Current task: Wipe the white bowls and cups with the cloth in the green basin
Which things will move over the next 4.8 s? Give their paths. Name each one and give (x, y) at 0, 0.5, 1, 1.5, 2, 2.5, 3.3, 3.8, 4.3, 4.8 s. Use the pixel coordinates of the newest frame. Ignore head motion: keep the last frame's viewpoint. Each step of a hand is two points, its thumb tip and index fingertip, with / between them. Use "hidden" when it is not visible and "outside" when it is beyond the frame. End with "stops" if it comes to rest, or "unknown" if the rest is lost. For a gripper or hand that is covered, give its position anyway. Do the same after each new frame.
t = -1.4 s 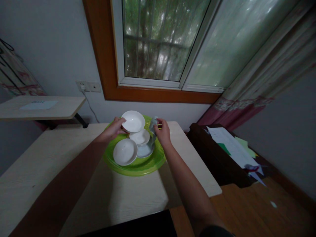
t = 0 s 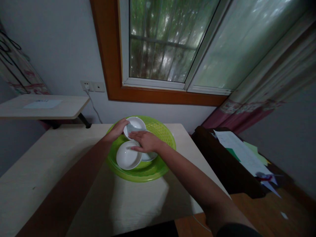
gray cleaning cloth: (134, 130) (136, 126) (139, 131) (138, 135) (138, 130) (139, 129) (146, 126) (154, 125) (147, 129) (141, 128)
right hand: (131, 150)/(128, 137) (130, 143)/(131, 129) (131, 141)/(139, 137) (136, 143)/(136, 136) (144, 133)/(143, 131) (149, 130)/(145, 124) (156, 124)/(157, 121) (163, 122)/(164, 118) (147, 125)/(148, 123) (145, 127)/(143, 125)

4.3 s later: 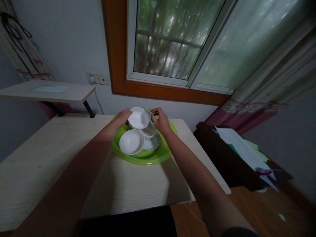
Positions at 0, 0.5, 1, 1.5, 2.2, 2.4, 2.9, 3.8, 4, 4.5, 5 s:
gray cleaning cloth: (151, 118) (144, 117) (146, 122) (146, 123) (148, 122) (148, 124) (148, 123) (144, 120) (147, 122) (149, 123) (144, 122)
right hand: (151, 115)/(151, 113) (148, 117)/(147, 115) (150, 115)/(149, 108) (148, 117)/(152, 111) (148, 116)/(155, 116) (148, 117)/(154, 116) (148, 116)/(153, 120) (146, 110)/(150, 107) (148, 112)/(152, 110) (150, 112)/(152, 109) (148, 111)/(151, 108)

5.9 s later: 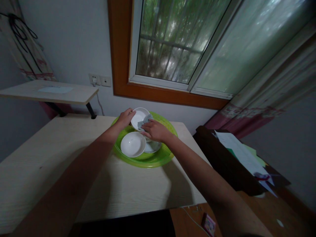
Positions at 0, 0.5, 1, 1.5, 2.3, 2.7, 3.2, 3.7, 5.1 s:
gray cleaning cloth: (145, 122) (145, 120) (139, 123) (140, 117) (137, 118) (140, 116) (140, 121) (137, 117) (141, 117)
right hand: (142, 134)/(141, 131) (136, 133)/(138, 125) (134, 130)/(134, 128) (132, 129)/(133, 120) (131, 132)/(131, 123) (132, 135)/(134, 120) (134, 130)/(140, 127) (135, 130)/(132, 122) (135, 130)/(135, 118)

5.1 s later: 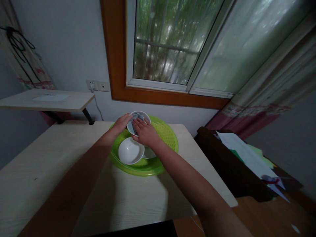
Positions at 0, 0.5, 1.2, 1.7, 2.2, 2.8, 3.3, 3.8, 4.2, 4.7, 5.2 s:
gray cleaning cloth: (138, 121) (136, 127) (139, 122) (136, 125) (135, 122) (134, 124) (137, 122) (136, 124) (134, 124) (138, 121) (137, 124)
right hand: (132, 136)/(132, 122) (131, 135)/(138, 131) (132, 135)/(135, 121) (131, 134)/(135, 131) (131, 135)/(132, 124) (133, 134)/(134, 129) (131, 137)/(132, 124) (133, 134)/(137, 129) (134, 136)/(131, 126) (131, 135)/(136, 123) (130, 138)/(130, 121)

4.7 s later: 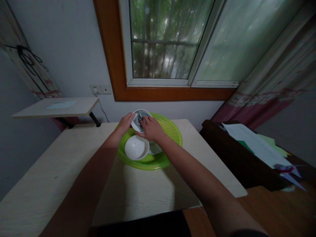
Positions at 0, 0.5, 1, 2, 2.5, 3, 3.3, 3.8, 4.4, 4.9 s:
gray cleaning cloth: (141, 119) (141, 122) (141, 120) (140, 120) (143, 122) (140, 126) (139, 121) (143, 122) (137, 124) (144, 120)
right hand: (136, 133)/(140, 121) (135, 136)/(134, 121) (135, 134)/(138, 121) (133, 139)/(134, 124) (135, 133)/(143, 124) (135, 136)/(136, 129) (133, 139)/(133, 125) (137, 133)/(142, 122) (133, 135)/(134, 125) (137, 128)/(143, 124)

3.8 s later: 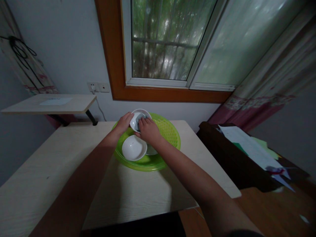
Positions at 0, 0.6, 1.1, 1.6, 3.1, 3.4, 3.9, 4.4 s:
gray cleaning cloth: (141, 122) (135, 123) (142, 120) (135, 122) (139, 122) (141, 121) (134, 125) (142, 119)
left hand: (134, 114)/(134, 118) (132, 112)/(134, 114) (132, 112)/(134, 113) (130, 111)/(133, 111) (130, 112)/(130, 113) (130, 112)/(129, 113) (131, 111)/(131, 109) (131, 111)/(133, 108)
right hand: (135, 133)/(140, 122) (131, 135)/(132, 125) (135, 128)/(141, 124) (131, 135)/(133, 125) (140, 127)/(138, 127) (141, 126)/(141, 127) (130, 136)/(131, 127) (135, 128)/(138, 125)

